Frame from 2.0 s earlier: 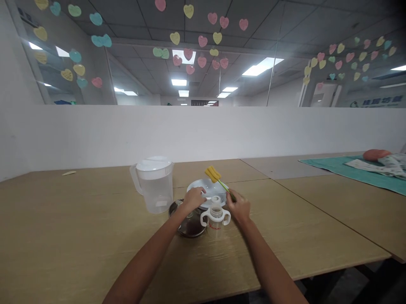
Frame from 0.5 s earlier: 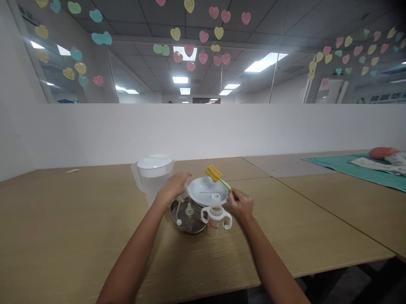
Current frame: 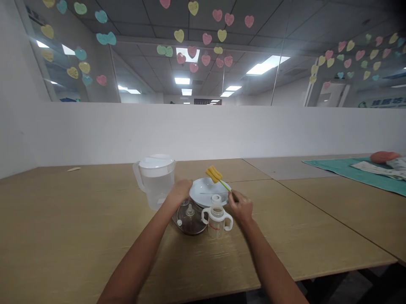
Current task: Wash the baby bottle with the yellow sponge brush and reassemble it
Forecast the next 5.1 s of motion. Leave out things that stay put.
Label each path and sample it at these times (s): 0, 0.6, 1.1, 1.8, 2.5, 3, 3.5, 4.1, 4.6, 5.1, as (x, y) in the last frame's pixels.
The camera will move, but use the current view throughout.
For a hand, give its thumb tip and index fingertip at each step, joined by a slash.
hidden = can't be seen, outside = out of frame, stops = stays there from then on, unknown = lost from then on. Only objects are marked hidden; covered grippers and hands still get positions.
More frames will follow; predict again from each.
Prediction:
white screw ring: (216, 199) (216, 199) (216, 199) (216, 199) (216, 199) (216, 199) (215, 201) (210, 188) (207, 169) (190, 208)
left hand: (186, 201)/(192, 188) (187, 199)/(191, 190) (187, 198)/(192, 197) (195, 210)/(196, 207) (193, 219)/(192, 221) (213, 194)/(215, 192) (215, 200)/(214, 199) (209, 188)/(208, 181) (207, 168)/(205, 160) (195, 208)/(193, 204)

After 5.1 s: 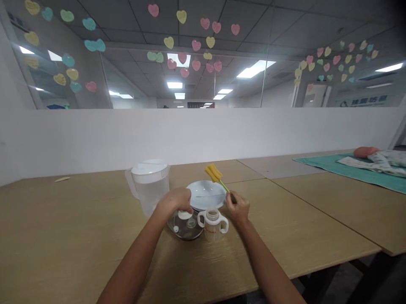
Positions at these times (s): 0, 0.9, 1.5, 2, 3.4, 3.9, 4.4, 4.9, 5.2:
yellow sponge brush with green handle: (219, 181) (218, 181) (217, 181) (218, 182) (219, 181) (220, 179) (208, 191) (220, 186) (235, 190)
baby bottle with white handles: (213, 222) (213, 222) (213, 222) (213, 222) (216, 208) (194, 177) (185, 179) (188, 177) (205, 180)
white screw ring: (185, 214) (192, 224) (188, 226) stops
left hand: (191, 213)/(189, 208) (193, 222)/(195, 214) (190, 223)/(193, 213) (199, 211)/(197, 208) (218, 219)/(222, 200) (201, 184)/(198, 168) (194, 185)/(203, 179) (194, 183)/(202, 179) (210, 183)/(203, 169)
right hand: (229, 194)/(227, 194) (228, 194)/(227, 194) (227, 194)/(227, 195) (228, 194)/(227, 194) (228, 193)/(227, 192) (230, 193)/(227, 187) (219, 199)/(218, 195) (234, 192)/(235, 197) (242, 195)/(241, 197)

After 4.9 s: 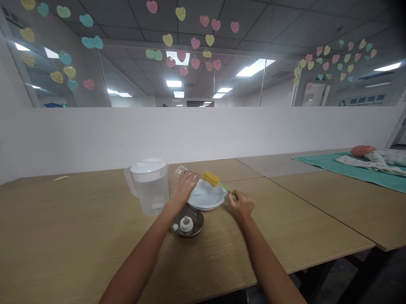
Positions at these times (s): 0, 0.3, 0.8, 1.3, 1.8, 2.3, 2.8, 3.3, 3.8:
yellow sponge brush with green handle: (219, 184) (233, 188) (227, 198) (228, 205) stops
baby bottle with white handles: (187, 176) (204, 178) (214, 214) stops
white screw ring: (187, 224) (187, 224) (187, 224) (187, 224) (187, 224) (186, 227) (185, 225) (185, 207) (185, 220)
left hand: (193, 181)/(201, 178) (209, 181)/(202, 167) (221, 224)/(221, 197) (208, 208)/(204, 199) (175, 213)/(175, 204) (190, 224)/(187, 216) (186, 223)/(190, 215) (183, 204)/(185, 203) (185, 220)/(185, 218)
right hand: (232, 191)/(233, 195) (240, 194)/(240, 195) (232, 201)/(232, 203) (231, 198)/(233, 203) (232, 197)/(233, 202) (233, 197)/(234, 202) (235, 195)/(235, 200) (237, 193)/(236, 197) (234, 191)/(231, 192)

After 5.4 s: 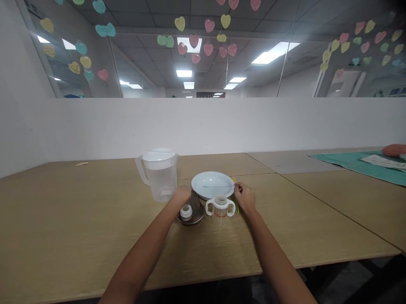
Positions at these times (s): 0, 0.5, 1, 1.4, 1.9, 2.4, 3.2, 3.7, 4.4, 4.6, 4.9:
clear nipple with straw: hidden hidden (193, 201) (202, 176) (208, 174) (217, 173) (218, 174) (219, 175) (226, 177) stops
right hand: (237, 187)/(234, 186) (238, 186)/(235, 186) (238, 186)/(235, 186) (236, 186)/(234, 187) (252, 183)/(250, 183) (253, 181)/(255, 183) (247, 178)/(252, 180) (244, 177)/(249, 179) (228, 180)/(233, 181) (233, 179)/(238, 180) (238, 178)/(243, 179)

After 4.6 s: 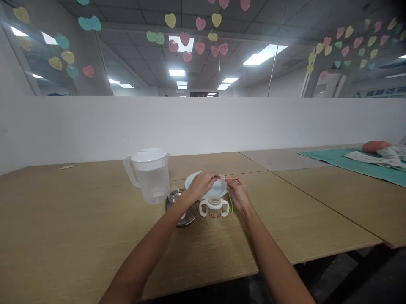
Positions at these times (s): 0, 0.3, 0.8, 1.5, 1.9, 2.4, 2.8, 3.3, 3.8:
clear nipple with straw: (222, 178) (220, 177) (204, 162) (222, 171) (214, 164) (212, 194) (207, 162) (223, 172) (224, 193)
left hand: (218, 179)/(222, 179) (215, 178)/(219, 178) (200, 162)/(202, 159) (220, 175)/(225, 174) (210, 167)/(215, 166) (205, 194)/(210, 195) (208, 167)/(209, 165) (223, 179)/(223, 177) (219, 198)/(223, 197)
right hand: (227, 179)/(232, 180) (232, 178)/(237, 178) (236, 178)/(239, 178) (225, 184)/(227, 182) (225, 183)/(227, 182) (226, 183)/(228, 183) (224, 185)/(224, 185) stops

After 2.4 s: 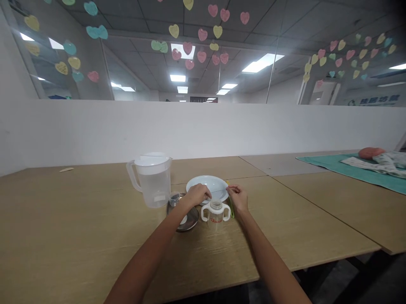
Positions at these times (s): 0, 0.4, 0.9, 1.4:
clear nipple with straw: (213, 198) (209, 166) (225, 176) (225, 197)
left hand: (206, 198)/(211, 199) (210, 171)/(210, 169) (224, 183)/(225, 182) (221, 202)/(224, 201)

